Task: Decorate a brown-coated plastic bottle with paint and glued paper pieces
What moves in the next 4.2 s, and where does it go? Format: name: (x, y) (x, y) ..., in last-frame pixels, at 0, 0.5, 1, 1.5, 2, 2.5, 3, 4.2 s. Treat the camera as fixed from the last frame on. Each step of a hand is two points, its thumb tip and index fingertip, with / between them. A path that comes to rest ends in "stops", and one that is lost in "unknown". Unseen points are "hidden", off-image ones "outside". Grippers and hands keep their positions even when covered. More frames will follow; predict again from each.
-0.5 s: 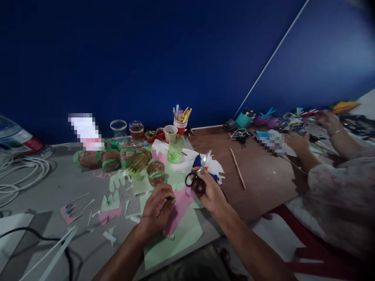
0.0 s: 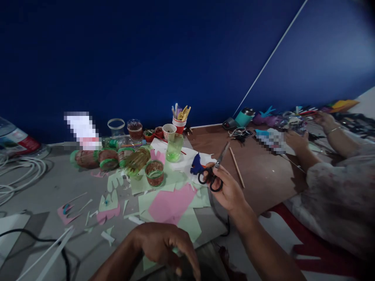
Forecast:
black-handled scissors: (216, 169) (220, 162) hidden hidden hidden hidden hidden (182, 198)
blue glue gun: (197, 165) (197, 165) (200, 166) (224, 166) (232, 166) (222, 160) (206, 159) (203, 161)
white paper sheet with notched edge: (184, 162) (184, 162) (184, 162) (184, 162) (184, 162) (207, 165) (198, 188) (188, 189)
pink paper sheet: (171, 205) (171, 205) (171, 205) (171, 205) (171, 205) (171, 205) (134, 215) (121, 209)
left hand: (188, 276)/outside (187, 221)/(186, 218) (188, 215)/(187, 214) (186, 206)/(186, 207) (213, 204)/(211, 193) (209, 186)/(209, 185) (176, 208)/(182, 206) (167, 209)/(168, 213)
right hand: (212, 168)/(209, 166) (212, 167)/(210, 160) (208, 176)/(210, 172) (228, 177)/(230, 174) (234, 178)/(236, 174) (224, 170)/(227, 168) (211, 168)/(214, 164) (188, 206)/(175, 198)

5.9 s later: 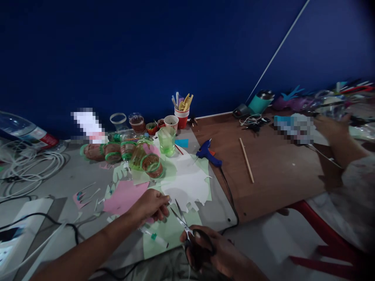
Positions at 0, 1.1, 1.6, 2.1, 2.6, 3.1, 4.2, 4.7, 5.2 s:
black-handled scissors: (189, 231) (169, 215) (168, 215) (169, 216) (167, 216) (167, 217) (165, 210) stops
small paper strip: (169, 201) (162, 205) (163, 204) (163, 204) (162, 204) stops
left hand: (174, 198)/(167, 205) (164, 201)/(158, 208) (167, 199)/(163, 212) (167, 201)/(159, 211) (167, 202)/(159, 211) (164, 201)/(158, 211) stops
right hand: (196, 233)/(183, 241) (173, 219)/(165, 228) (171, 219)/(164, 231) (173, 219)/(168, 234) (170, 219)/(168, 240) (166, 225)/(165, 231) (165, 214)/(174, 229) (165, 213)/(174, 228) (164, 213)/(178, 226)

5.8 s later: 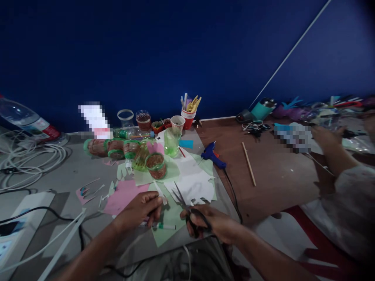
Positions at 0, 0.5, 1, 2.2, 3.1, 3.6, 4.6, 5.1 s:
black-handled scissors: (186, 209) (208, 187) (205, 177) stops
small paper strip: (162, 197) (152, 193) (150, 192) hidden hidden hidden hidden hidden
white marker with green band: (158, 226) (158, 226) (158, 226) (190, 195) (170, 191) (168, 199) (169, 208) (168, 205)
white marker cap: (171, 226) (171, 226) (171, 226) (220, 205) (178, 180) (177, 178) (206, 151) (183, 160)
left hand: (166, 198)/(161, 209) (157, 195)/(154, 191) (153, 190)/(148, 178) (163, 198)/(170, 196) (168, 198)/(171, 193) (170, 194)/(176, 203) (174, 191)/(176, 203) (159, 188)/(164, 188)
right hand: (190, 218)/(184, 224) (213, 195)/(207, 186) (185, 204)/(182, 201) (194, 190)/(182, 198) (170, 192)/(165, 193) (174, 181)/(163, 190) (204, 145)/(194, 154) (185, 169)/(180, 156)

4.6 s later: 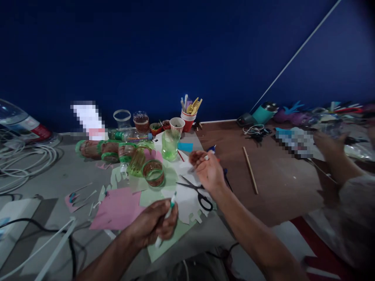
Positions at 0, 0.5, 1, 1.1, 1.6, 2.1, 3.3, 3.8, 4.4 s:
white marker with green band: (166, 221) (164, 218) (176, 214) (184, 207) (183, 200) (177, 202) (175, 207) (173, 211) (172, 213)
white marker cap: (206, 158) (182, 166) hidden hidden hidden hidden hidden hidden hidden
left hand: (171, 202)/(173, 215) (154, 199)/(161, 199) (158, 201)/(163, 198) (154, 207)/(159, 204) (150, 207)/(154, 201) (151, 205)/(153, 204) (148, 214)/(154, 206) stops
right hand: (205, 151)/(193, 161) (184, 176)/(179, 162) (172, 221)/(162, 215) (177, 219)/(167, 209) (174, 204)/(169, 199) (165, 202)/(159, 198) (165, 205)/(159, 206) (163, 209)/(159, 212) (162, 210)/(159, 213)

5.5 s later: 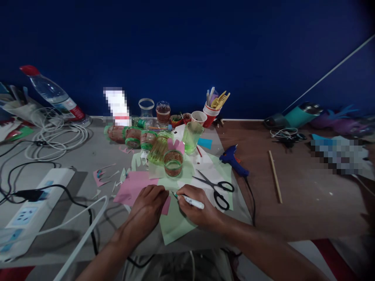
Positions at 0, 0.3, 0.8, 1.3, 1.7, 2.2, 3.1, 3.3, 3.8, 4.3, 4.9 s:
white marker with green band: (191, 201) (191, 201) (197, 195) (195, 196) (194, 197) (194, 196) (194, 197) (195, 196) (199, 191) (190, 199) (198, 201)
right hand: (180, 197)/(178, 201) (180, 197)/(177, 200) (186, 192)/(183, 197) (186, 193)/(183, 198) (184, 193)/(181, 198) (185, 193)/(181, 197) (185, 194)/(182, 199) (186, 194)/(184, 200) (187, 188)/(182, 185) (183, 200)/(173, 189) (204, 197)/(194, 191)

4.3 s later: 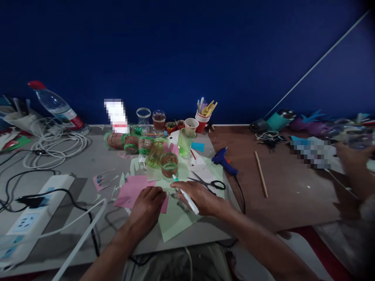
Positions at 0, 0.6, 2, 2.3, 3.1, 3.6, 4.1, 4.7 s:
small paper strip: (171, 194) (172, 195) (170, 190) (171, 187) (184, 183) (185, 187) (180, 184) (172, 192)
white marker with green band: (186, 196) (194, 199) (183, 197) stops
left hand: (162, 199)/(167, 194) (163, 198)/(167, 195) (160, 193)/(161, 193) (164, 190)/(164, 189) (180, 185)/(180, 188) (177, 186)/(179, 189) (172, 185)/(175, 187) (179, 190)/(176, 190)
right hand: (180, 197)/(170, 189) (199, 195)/(189, 190) (219, 186)/(217, 188) (214, 193)/(209, 184) (203, 165)/(195, 159) (199, 164)/(193, 162) (199, 166)/(192, 162) (194, 167)/(189, 158)

